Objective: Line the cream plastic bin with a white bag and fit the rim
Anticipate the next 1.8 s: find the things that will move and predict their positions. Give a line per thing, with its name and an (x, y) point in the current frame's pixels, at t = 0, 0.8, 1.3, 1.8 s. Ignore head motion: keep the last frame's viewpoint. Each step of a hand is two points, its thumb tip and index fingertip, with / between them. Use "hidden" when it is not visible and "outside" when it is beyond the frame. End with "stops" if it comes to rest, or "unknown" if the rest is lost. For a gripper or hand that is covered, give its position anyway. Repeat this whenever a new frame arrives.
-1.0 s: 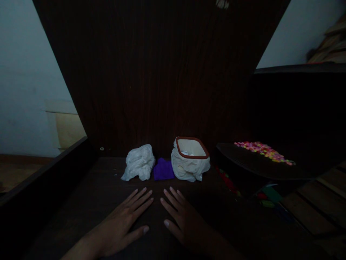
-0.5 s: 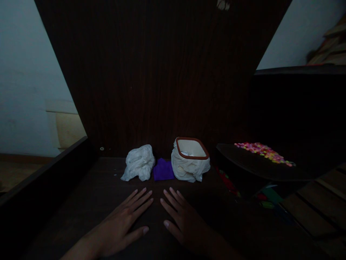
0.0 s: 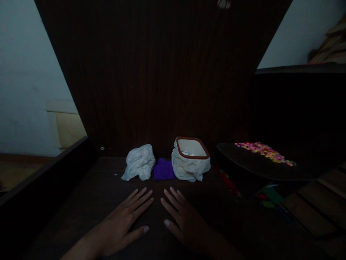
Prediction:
right hand: (167, 224)/(160, 202) (167, 221)/(160, 201) (188, 166)/(186, 154) (193, 161)/(187, 159)

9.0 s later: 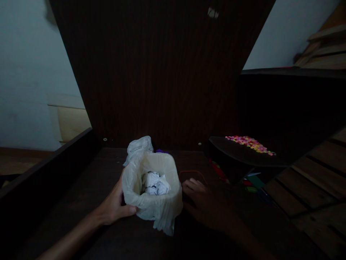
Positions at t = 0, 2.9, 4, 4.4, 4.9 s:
white bag with crumpled paper: (154, 189) (158, 183) (155, 161) (155, 164) (154, 166)
right hand: (182, 201)/(180, 200) (199, 183)/(187, 199) (173, 148)/(171, 129) (175, 144)/(173, 143) (171, 158)/(172, 147)

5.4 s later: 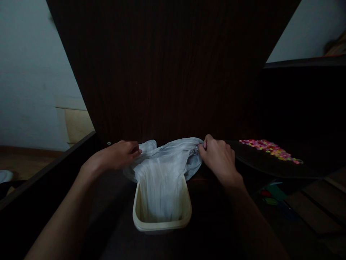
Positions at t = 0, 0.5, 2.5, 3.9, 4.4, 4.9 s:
white bag with crumpled paper: (162, 177) (161, 181) (166, 174) (176, 169) (173, 171) (170, 167)
left hand: (142, 151)/(138, 157) (156, 154)/(152, 157) (159, 134)/(160, 135) (166, 139)/(163, 147) (180, 156)/(170, 116) (179, 150)/(174, 132)
right hand: (200, 146)/(201, 147) (172, 150)/(170, 156) (170, 158)/(173, 146) (181, 143)/(173, 138) (169, 152)/(169, 132) (181, 147)/(173, 135)

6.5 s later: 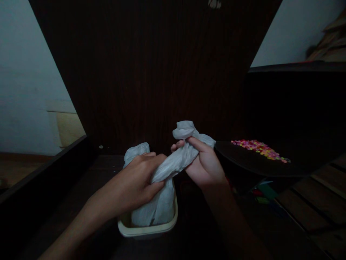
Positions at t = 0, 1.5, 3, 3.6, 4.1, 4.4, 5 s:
white bag with crumpled paper: (163, 181) (158, 190) (159, 193) (157, 193) (158, 193) (158, 193) (154, 193)
left hand: (161, 177)/(169, 175) (161, 167)/(168, 165) (162, 172)/(176, 167) (163, 175)/(162, 186) (162, 173)/(160, 183) (164, 174)/(169, 177) (160, 174)/(169, 177)

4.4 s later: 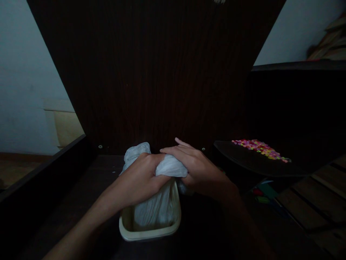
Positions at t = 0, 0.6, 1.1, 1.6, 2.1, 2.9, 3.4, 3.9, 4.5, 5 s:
left hand: (166, 174)/(172, 178) (163, 175)/(172, 177) (167, 171)/(171, 176) (165, 183)/(160, 190) (159, 174)/(158, 170) (156, 187)/(155, 168) (144, 178)/(164, 172) (146, 173)/(154, 182) (175, 188)/(159, 190) (157, 198)/(166, 195)
right hand: (175, 171)/(159, 156) (184, 162)/(172, 163) (172, 169)/(155, 154) (177, 174)/(182, 173) (164, 177)/(163, 198) unknown

